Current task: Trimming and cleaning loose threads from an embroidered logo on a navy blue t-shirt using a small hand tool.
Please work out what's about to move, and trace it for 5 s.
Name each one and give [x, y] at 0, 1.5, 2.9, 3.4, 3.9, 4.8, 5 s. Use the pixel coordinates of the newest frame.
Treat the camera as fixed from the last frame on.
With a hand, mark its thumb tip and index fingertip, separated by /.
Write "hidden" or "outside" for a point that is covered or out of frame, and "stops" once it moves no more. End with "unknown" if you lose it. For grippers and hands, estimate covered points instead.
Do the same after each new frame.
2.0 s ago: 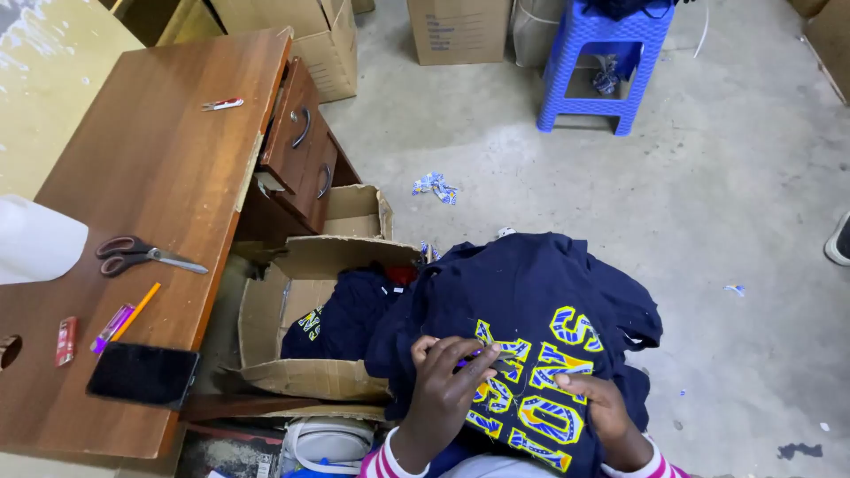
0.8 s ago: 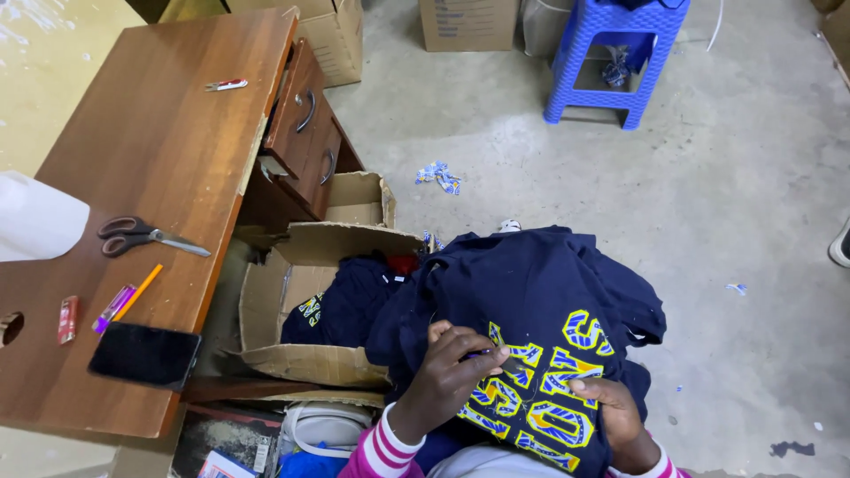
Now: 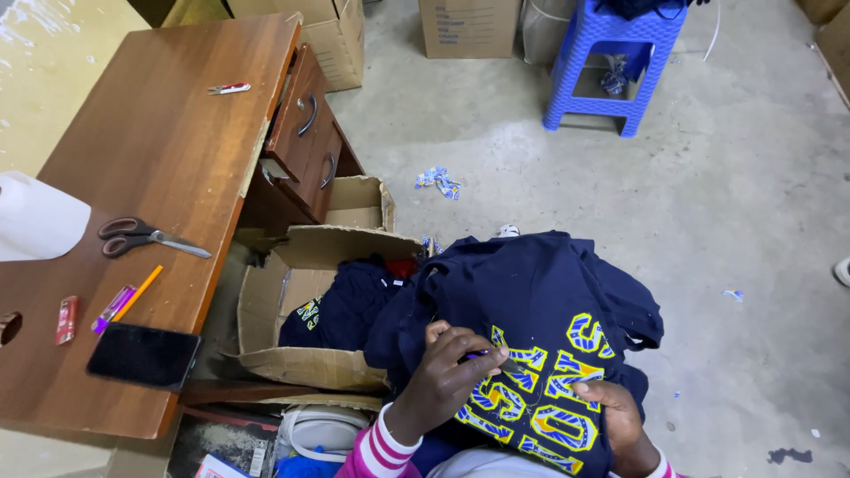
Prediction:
right hand: [574, 382]/[544, 362] [581, 392]/[548, 369] [577, 401]/[548, 375] [579, 403]/[553, 371] [576, 402]/[546, 363] [575, 405]/[549, 381] [577, 403]/[551, 378]

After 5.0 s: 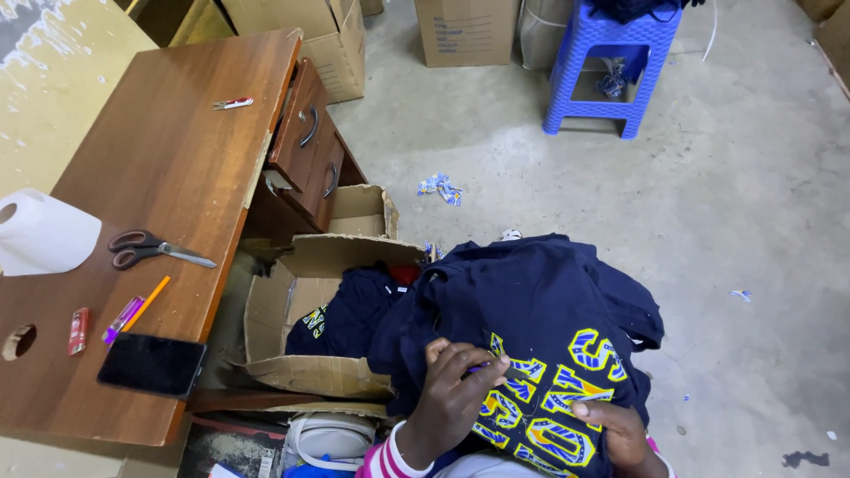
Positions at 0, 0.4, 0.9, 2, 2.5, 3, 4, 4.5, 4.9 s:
navy t-shirt with yellow and blue embroidered logo: [547, 356] [547, 356] [546, 359] [530, 338] [533, 339] [518, 347] [550, 341] stops
purple thread snips: [491, 368] [494, 361] [492, 363] [523, 384] [533, 374] [418, 341] [483, 364] [481, 359] [521, 382]
left hand: [499, 372]/[506, 361] [502, 369]/[508, 349] [502, 366]/[505, 354] [542, 384]/[527, 357] [538, 380]/[532, 358] [426, 323]/[438, 309] [513, 375]/[506, 342] [495, 356]/[494, 327] [534, 396]/[522, 345]
right hand: [574, 402]/[549, 378] [574, 406]/[549, 380] [572, 406]/[548, 380] [562, 399]/[557, 378] [560, 387]/[556, 360] [550, 406]/[541, 377] [585, 402]/[560, 368] [568, 376]/[542, 362] [574, 370]/[568, 361]

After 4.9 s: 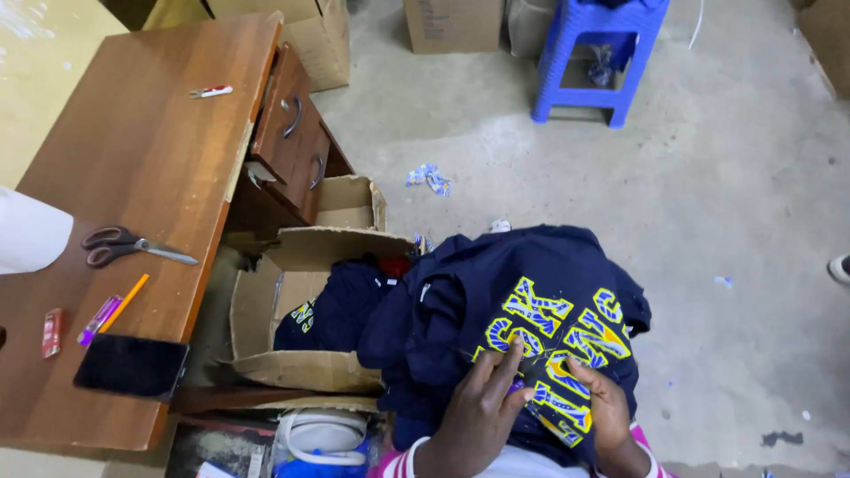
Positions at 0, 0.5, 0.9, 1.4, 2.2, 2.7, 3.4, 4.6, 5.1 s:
left hand: [531, 392]/[519, 341] [518, 381]/[509, 352] [522, 379]/[509, 350] [517, 378]/[513, 353] [510, 377]/[505, 353] [514, 388]/[505, 360] [515, 384]/[500, 360] [508, 382]/[497, 357] [504, 379]/[494, 357]

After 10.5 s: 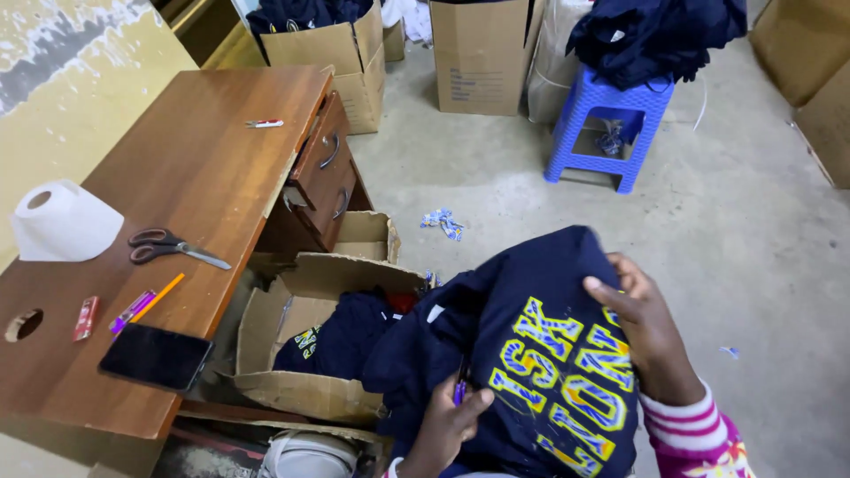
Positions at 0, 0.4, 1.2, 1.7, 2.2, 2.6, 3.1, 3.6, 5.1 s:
navy t-shirt with yellow and blue embroidered logo: [547, 352] [516, 361] [491, 385] [530, 369] stops
purple thread snips: [461, 385] [372, 351] [442, 322] [502, 377] [530, 393] [534, 396] [536, 394] [532, 391] [534, 399]
left hand: [489, 390]/[474, 387] [406, 337]/[395, 315] [423, 331]/[448, 300] [516, 375]/[522, 356] [532, 407]/[533, 364] [533, 407]/[537, 367] [530, 401]/[544, 372] [529, 399]/[537, 369] [535, 406]/[533, 384]
right hand: [584, 286]/[589, 269] [592, 376]/[613, 375] [508, 408]/[505, 413] [566, 377]/[554, 367] [575, 370]/[565, 371] [572, 372]/[559, 369] [568, 378]/[556, 380] [560, 382]/[557, 393] [565, 384]/[562, 396]

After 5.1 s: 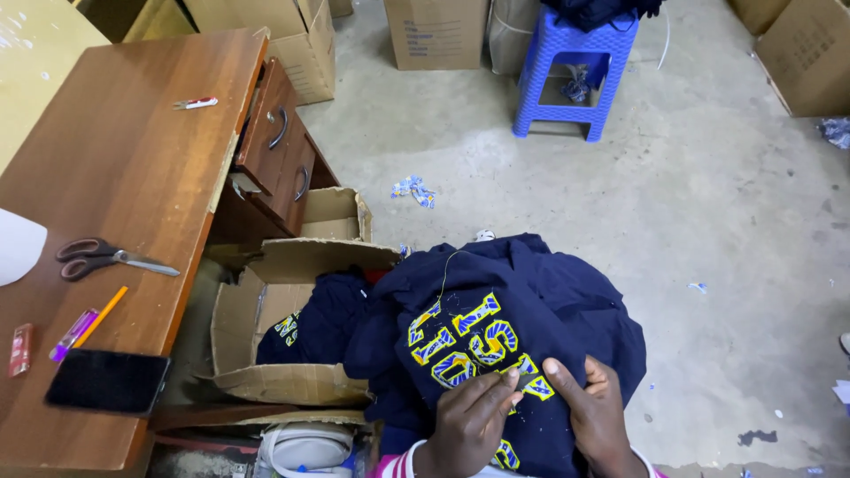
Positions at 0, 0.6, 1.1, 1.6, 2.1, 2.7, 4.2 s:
navy t-shirt with yellow and blue embroidered logo: [509, 351] [516, 361] [513, 369] [512, 370] [512, 370] [512, 368] [514, 361]
purple thread snips: [517, 386] [507, 358] [503, 360] [502, 362] [503, 363] [506, 358] [491, 346]
left hand: [518, 392]/[514, 371] [504, 365]/[507, 344] [490, 350]/[514, 349] [491, 352]/[514, 350] [491, 351]/[518, 352] [497, 352]/[511, 348] [492, 350]/[491, 332]
right hand: [547, 363]/[545, 374] [546, 365]/[529, 348] [542, 362]/[526, 349] [545, 363]/[531, 351] [547, 361]/[534, 342] [553, 357]/[543, 343] [554, 358]/[548, 335]

